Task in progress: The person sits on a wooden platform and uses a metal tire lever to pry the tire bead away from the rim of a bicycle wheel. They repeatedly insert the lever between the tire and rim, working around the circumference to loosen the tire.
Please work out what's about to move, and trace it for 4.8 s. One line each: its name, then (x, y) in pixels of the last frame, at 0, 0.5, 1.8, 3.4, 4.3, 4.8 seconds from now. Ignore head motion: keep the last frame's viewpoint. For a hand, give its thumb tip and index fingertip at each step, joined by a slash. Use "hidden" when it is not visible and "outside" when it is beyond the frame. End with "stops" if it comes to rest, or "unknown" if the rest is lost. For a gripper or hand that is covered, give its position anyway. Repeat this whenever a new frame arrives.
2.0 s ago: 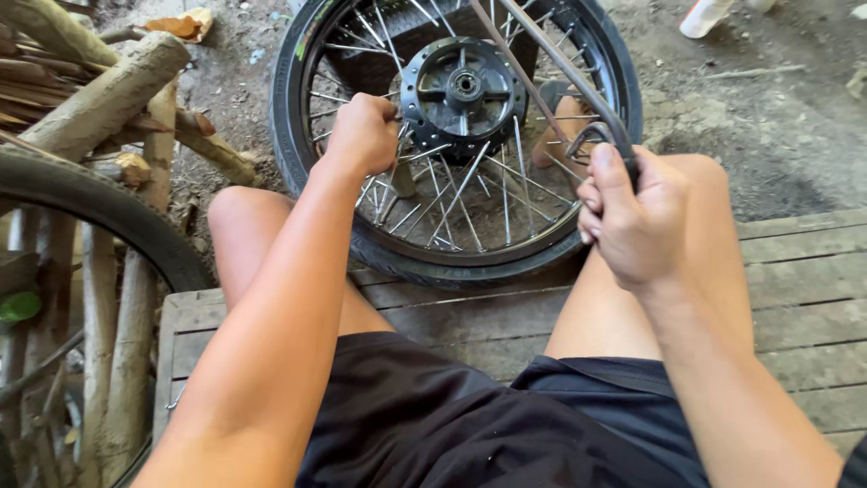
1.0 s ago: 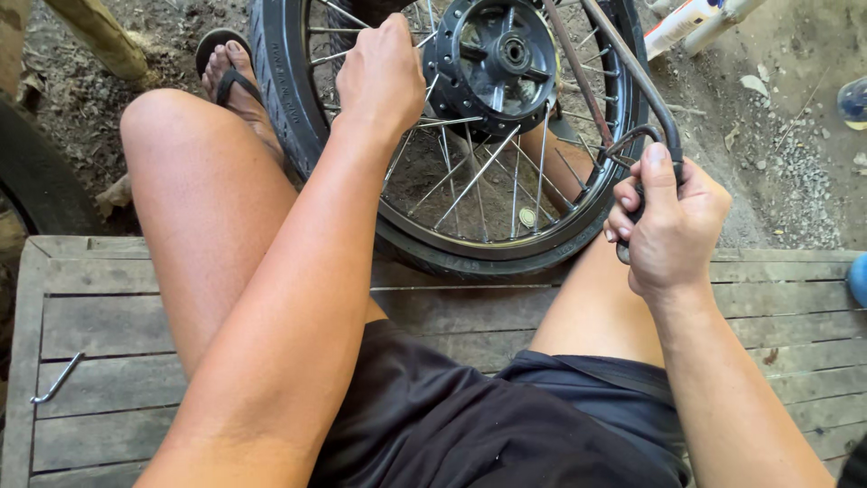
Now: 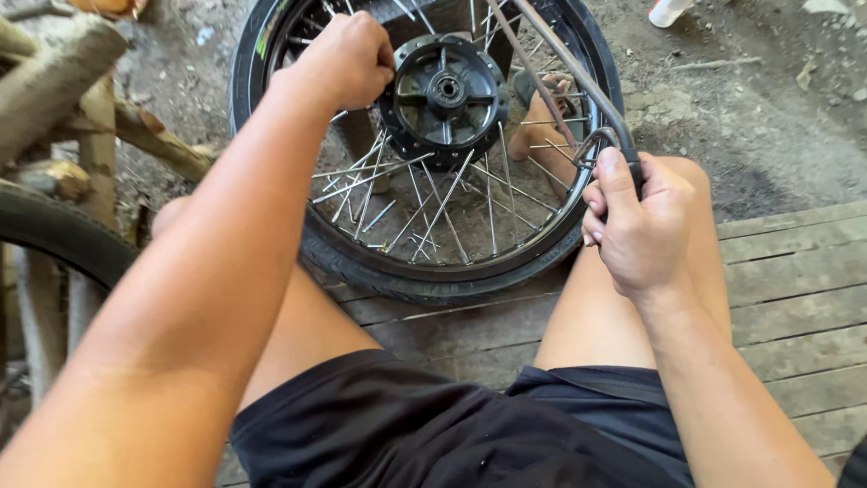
hacksaw with black handle: (562, 79) (596, 66) (592, 64) (622, 88) (638, 117) (585, 107)
right hand: (610, 154)/(599, 181) (631, 154)/(617, 184) (625, 157)/(607, 177) (639, 180)/(623, 203) (643, 201)/(627, 212) (605, 199)/(594, 213)

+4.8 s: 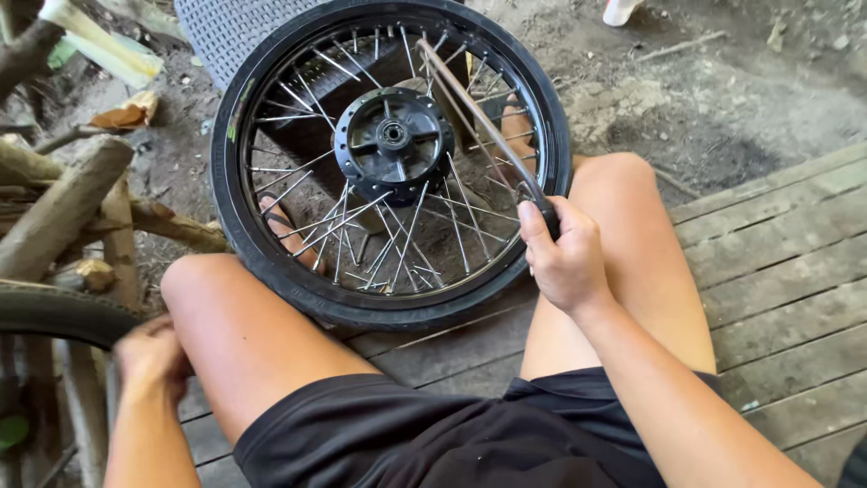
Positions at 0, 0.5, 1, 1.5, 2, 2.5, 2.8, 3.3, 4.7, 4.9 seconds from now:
hacksaw with black handle: (485, 130) (435, 128) (379, 145) (347, 170) (356, 210) (381, 241) (388, 243) (403, 207) (416, 189) (418, 186)
left hand: (187, 321)/(187, 316) (251, 331)/(252, 329) (253, 330)/(254, 331) (245, 331)/(244, 335) (124, 262)/(117, 244) (246, 210)/(244, 196) (280, 216)/(285, 205) (303, 214)/(315, 203) (315, 186)/(317, 180) (318, 181)/(317, 174)
right hand: (523, 207)/(521, 221) (484, 214)/(483, 222) (443, 235)/(445, 245) (422, 256)/(425, 257) (432, 274)/(434, 279) (456, 306)/(459, 307) (476, 314)/(475, 312) (489, 280)/(488, 291) (491, 262)/(492, 277) (493, 260)/(497, 276)

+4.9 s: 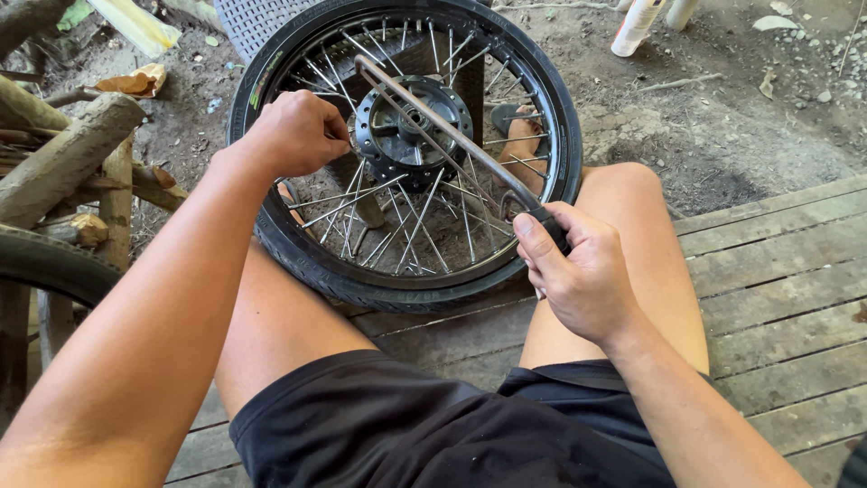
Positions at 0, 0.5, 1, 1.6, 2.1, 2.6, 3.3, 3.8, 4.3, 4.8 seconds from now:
hacksaw with black handle: (455, 146) (457, 144) (454, 139) (462, 143) (458, 146) (461, 145) (459, 144) (454, 148) (431, 160) (428, 175)
left hand: (343, 148)/(342, 142) (358, 150)/(355, 141) (358, 165)/(351, 157) (351, 174)/(362, 159) (369, 163)/(370, 151) (352, 170)/(335, 176) (328, 191)/(349, 179) (266, 175)/(267, 162) (228, 218)/(222, 234) (234, 222)/(216, 238)
right hand: (520, 225)/(521, 244) (522, 224)/(517, 237) (523, 220)/(520, 236) (525, 223)/(523, 239) (523, 224)/(519, 239) (525, 221)/(524, 242) (520, 226)/(517, 240) (512, 226)/(507, 240) (495, 239)/(489, 248) (499, 252)/(493, 259)

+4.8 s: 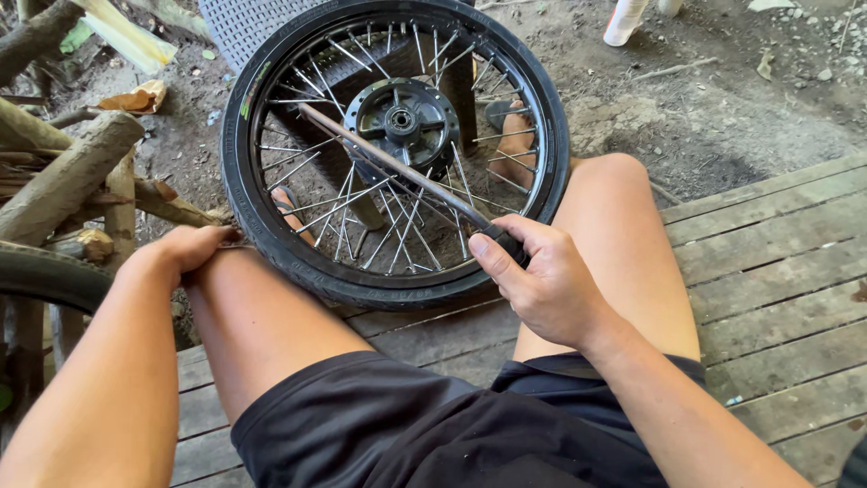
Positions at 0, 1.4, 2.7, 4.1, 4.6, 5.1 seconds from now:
hacksaw with black handle: (404, 175) (344, 221) (320, 231) (311, 217) (332, 224) (318, 224)
spoked wheel with black tire: (400, 125) (397, 130) (392, 132) (388, 135) stops
left hand: (234, 230)/(217, 246) (277, 201)/(215, 198) (296, 231)/(264, 244) (316, 235)/(191, 200) (317, 236)/(190, 201) (313, 236)/(182, 205)
right hand: (475, 246)/(472, 254) (388, 244)/(409, 276) (355, 233)/(369, 258) (336, 224)/(360, 234) (359, 230)/(385, 246) (361, 219)/(383, 253)

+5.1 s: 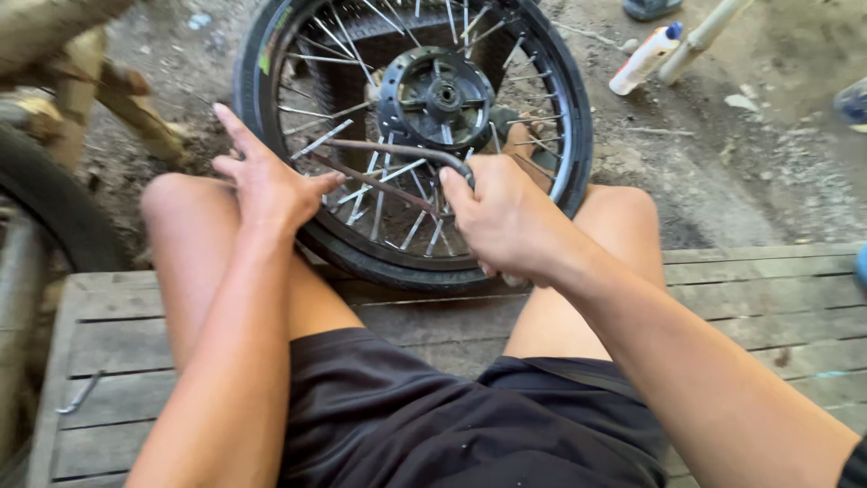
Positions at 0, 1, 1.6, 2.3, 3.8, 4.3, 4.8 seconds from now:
hacksaw with black handle: (400, 167) (363, 162) (350, 158) (424, 186) (319, 151) (405, 180) (361, 165)
left hand: (337, 183)/(203, 107) (340, 186)/(205, 112) (338, 185)/(197, 117) (335, 191)/(199, 118) (238, 134)/(220, 140) (241, 132)/(241, 141) (238, 124)/(237, 134)
right hand: (448, 174)/(459, 215) (393, 171)/(412, 197) (375, 161)/(394, 193) (490, 200)/(514, 248) (334, 148)/(361, 192) (476, 198)/(492, 236) (388, 165)/(412, 209)

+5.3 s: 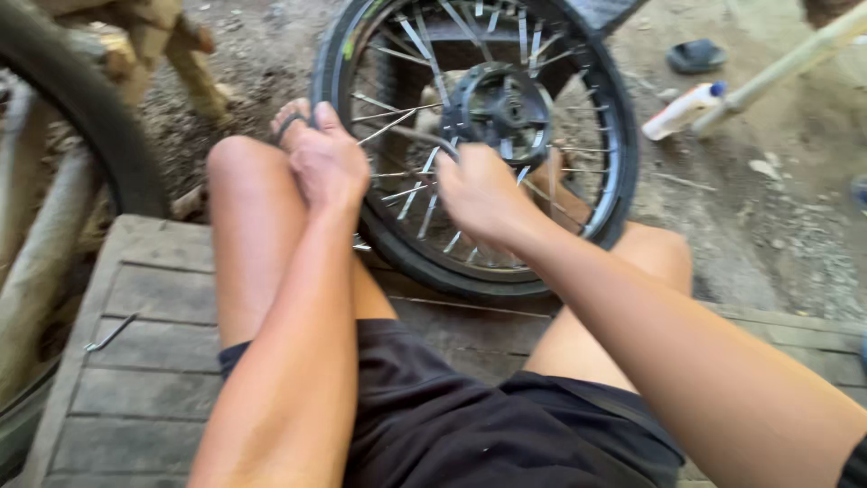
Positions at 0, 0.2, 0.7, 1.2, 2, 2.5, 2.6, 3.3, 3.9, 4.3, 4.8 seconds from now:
hacksaw with black handle: (427, 145) (425, 137) (463, 179) (485, 186) (493, 191) (412, 134) (434, 139) (414, 135) (447, 168) (464, 175) (420, 142)
left hand: (317, 101)/(298, 104) (316, 94)/(306, 102) (321, 103)/(309, 110) (326, 104)/(319, 110) (327, 101)/(320, 119) (315, 98)/(298, 98) (317, 94)/(307, 97) (317, 99)/(299, 97) (320, 105)/(301, 106) (324, 105)/(315, 112) (316, 105)/(296, 104)
right hand: (445, 157)/(450, 181) (434, 143)/(450, 193) (509, 193)/(514, 231) (543, 213)/(550, 251) (554, 216)/(562, 258) (425, 139)/(433, 181) (444, 147)/(447, 190) (423, 138)/(434, 177) (473, 176)/(477, 212) (502, 192)/(507, 233) (440, 152)/(452, 195)

